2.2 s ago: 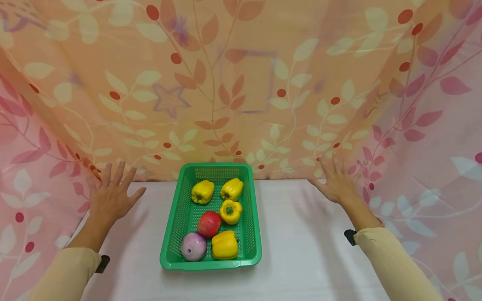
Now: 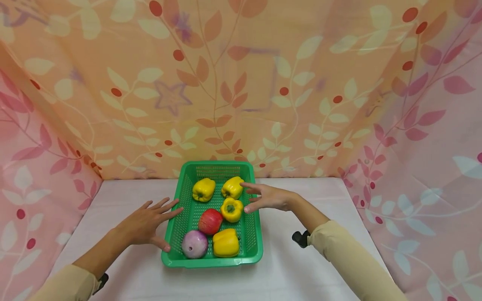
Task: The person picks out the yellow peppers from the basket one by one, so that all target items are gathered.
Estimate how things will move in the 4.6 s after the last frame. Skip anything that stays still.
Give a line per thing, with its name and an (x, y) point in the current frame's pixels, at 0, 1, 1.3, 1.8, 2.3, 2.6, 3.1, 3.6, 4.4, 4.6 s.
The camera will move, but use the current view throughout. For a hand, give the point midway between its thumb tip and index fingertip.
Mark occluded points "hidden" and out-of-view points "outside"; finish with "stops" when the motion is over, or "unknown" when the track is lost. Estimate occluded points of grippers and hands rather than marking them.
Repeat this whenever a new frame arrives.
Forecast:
yellow bell pepper: (232, 210) (232, 210) (232, 210) (232, 210) (229, 209) (228, 208) (227, 203) (232, 188) (276, 176) (289, 179)
right hand: (241, 198) (228, 193) (227, 197) (225, 201) (224, 202) (226, 201) (225, 197) (231, 182) (278, 169) (292, 174)

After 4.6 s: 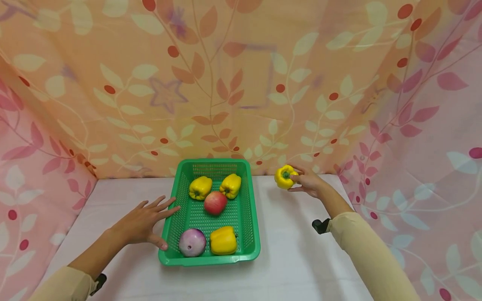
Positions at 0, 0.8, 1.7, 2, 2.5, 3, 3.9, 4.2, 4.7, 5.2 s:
yellow bell pepper: (286, 176) (308, 190) stops
right hand: (289, 171) (316, 186) (316, 187) (314, 178) (288, 160) (258, 158) (231, 171) (229, 171) (227, 173) (225, 179)

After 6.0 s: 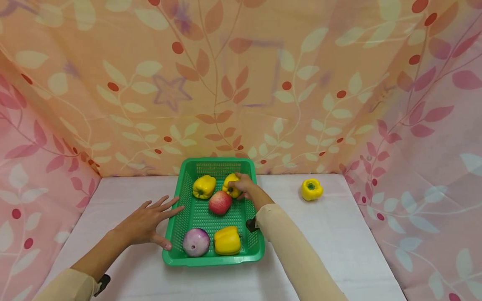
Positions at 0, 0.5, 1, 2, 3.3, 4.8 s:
yellow bell pepper: (233, 186) (235, 177) (246, 167) (284, 185) (286, 195) (286, 195)
right hand: (231, 178) (234, 170) (245, 160) (282, 179) (287, 187) (228, 213)

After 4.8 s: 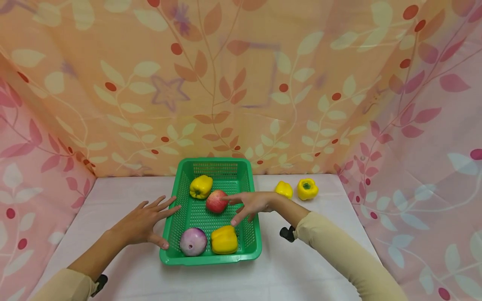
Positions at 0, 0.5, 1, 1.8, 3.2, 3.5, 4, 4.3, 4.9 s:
yellow bell pepper: (224, 240) (224, 240) (224, 240) (220, 240) (241, 195) (261, 190) (290, 194) (302, 201) (313, 212)
right hand: (225, 212) (220, 224) (215, 229) (211, 238) (236, 190) (257, 185) (286, 188) (301, 196) (314, 205)

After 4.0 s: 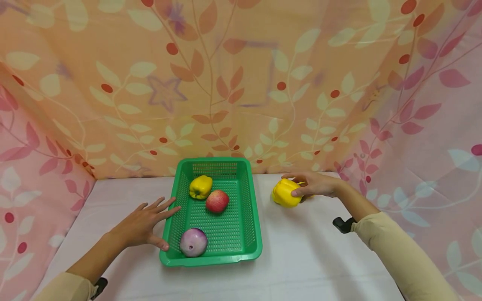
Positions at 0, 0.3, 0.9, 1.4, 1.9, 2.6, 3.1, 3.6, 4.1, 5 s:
yellow bell pepper: (288, 193) (301, 201) (312, 211) stops
right hand: (285, 187) (300, 195) (314, 204) (314, 205) (318, 202) (303, 169) (266, 155) (242, 154) (224, 161) (207, 173)

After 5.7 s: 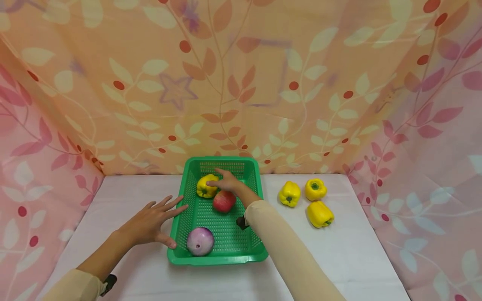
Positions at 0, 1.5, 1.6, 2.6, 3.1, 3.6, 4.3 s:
yellow bell pepper: (207, 186) (210, 178) (211, 175) (267, 179) (287, 200) (295, 217) (295, 221)
right hand: (209, 177) (210, 174) (211, 172) (270, 178) (290, 201) (297, 216) (298, 220)

